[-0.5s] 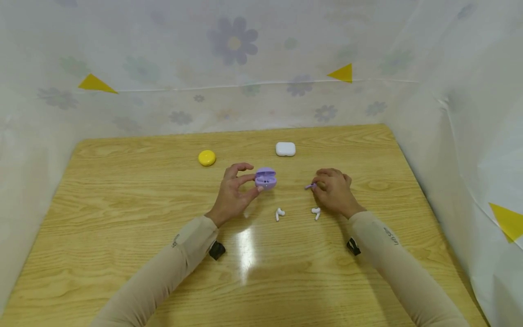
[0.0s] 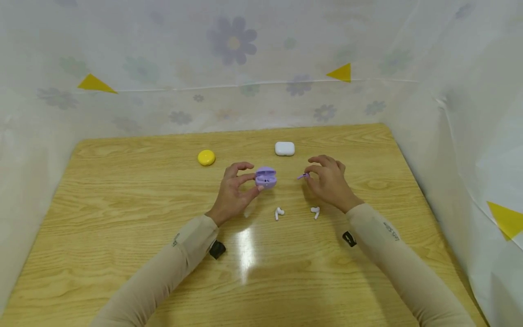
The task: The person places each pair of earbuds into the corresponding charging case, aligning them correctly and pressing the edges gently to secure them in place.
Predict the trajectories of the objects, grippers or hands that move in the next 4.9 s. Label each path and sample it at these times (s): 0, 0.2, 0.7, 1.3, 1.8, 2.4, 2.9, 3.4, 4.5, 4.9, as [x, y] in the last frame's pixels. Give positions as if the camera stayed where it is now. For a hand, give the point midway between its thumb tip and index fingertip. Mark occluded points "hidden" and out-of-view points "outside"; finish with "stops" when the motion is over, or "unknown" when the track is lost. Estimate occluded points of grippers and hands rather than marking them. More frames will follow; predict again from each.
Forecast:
purple earbud: [304, 175] [300, 172] [289, 168] [278, 172] [274, 176] [271, 178] hidden hidden hidden hidden
right hand: [306, 176] [304, 173] [294, 169] [282, 172] [280, 174] [274, 177] [274, 178] [275, 181] [272, 173] [269, 176]

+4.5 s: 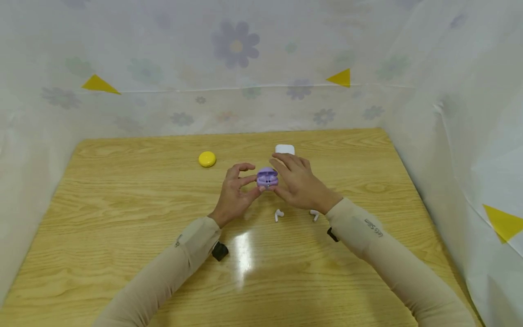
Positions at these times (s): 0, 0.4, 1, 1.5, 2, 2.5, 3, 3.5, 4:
purple charging case: [267, 178] [267, 177] [266, 178] [266, 180] [266, 180] [261, 170] [245, 153] stops
left hand: [265, 183] [265, 183] [265, 183] [264, 184] [264, 183] [258, 173] [243, 158] [239, 158] [236, 156]
right hand: [273, 174] [270, 177] [269, 177] [269, 180] [270, 180] [278, 175] [291, 182] [295, 186] [295, 188]

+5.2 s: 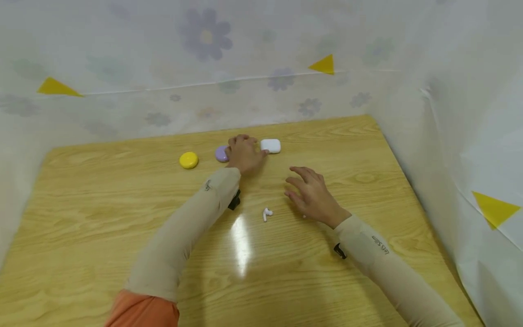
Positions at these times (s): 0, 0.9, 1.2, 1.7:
left hand: [265, 146] [270, 146] [271, 150] [270, 156]

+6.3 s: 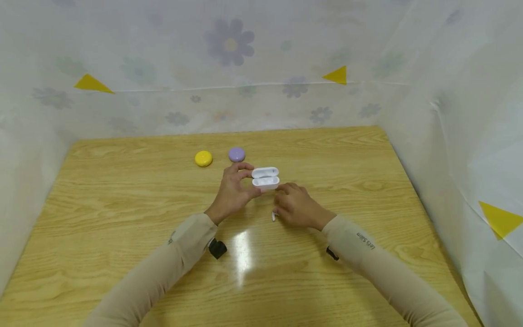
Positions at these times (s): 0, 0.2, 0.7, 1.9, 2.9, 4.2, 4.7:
white earbud: [274, 215] [274, 214] [275, 214] [273, 172] [261, 183] [266, 185] [269, 186]
right hand: [277, 208] [278, 211] [279, 213] [277, 171] [265, 184] [314, 197] [315, 210]

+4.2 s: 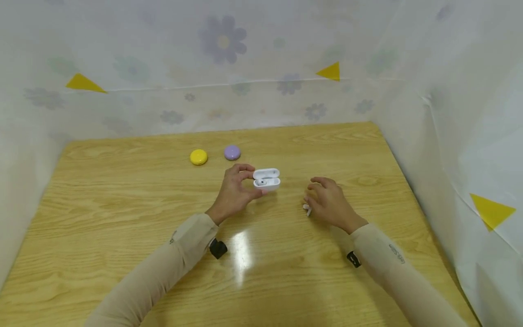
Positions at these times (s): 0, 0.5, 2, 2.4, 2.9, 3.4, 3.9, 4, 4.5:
white earbud: [308, 210] [308, 208] [287, 168] [276, 173] [272, 180] stops
right hand: [309, 193] [311, 206] [290, 169] [280, 174] [275, 179] stops

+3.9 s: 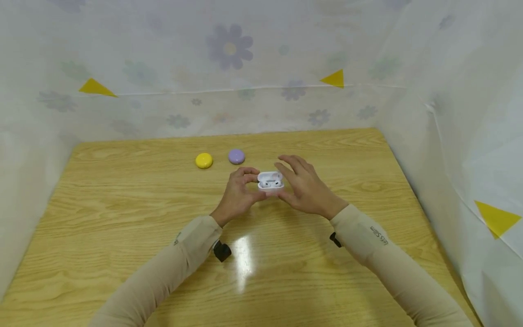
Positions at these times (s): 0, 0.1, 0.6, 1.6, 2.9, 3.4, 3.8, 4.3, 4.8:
white charging case: [270, 183] [270, 182] [270, 181] [271, 180] [270, 179] [269, 180] [267, 178] [265, 171] [272, 152]
left hand: [268, 190] [267, 190] [267, 189] [270, 187] [269, 184] [269, 183] [267, 180] [262, 177] [256, 194]
right hand: [277, 179] [276, 179] [277, 181] [277, 180] [278, 179] [277, 180] [275, 180] [272, 171] [277, 153]

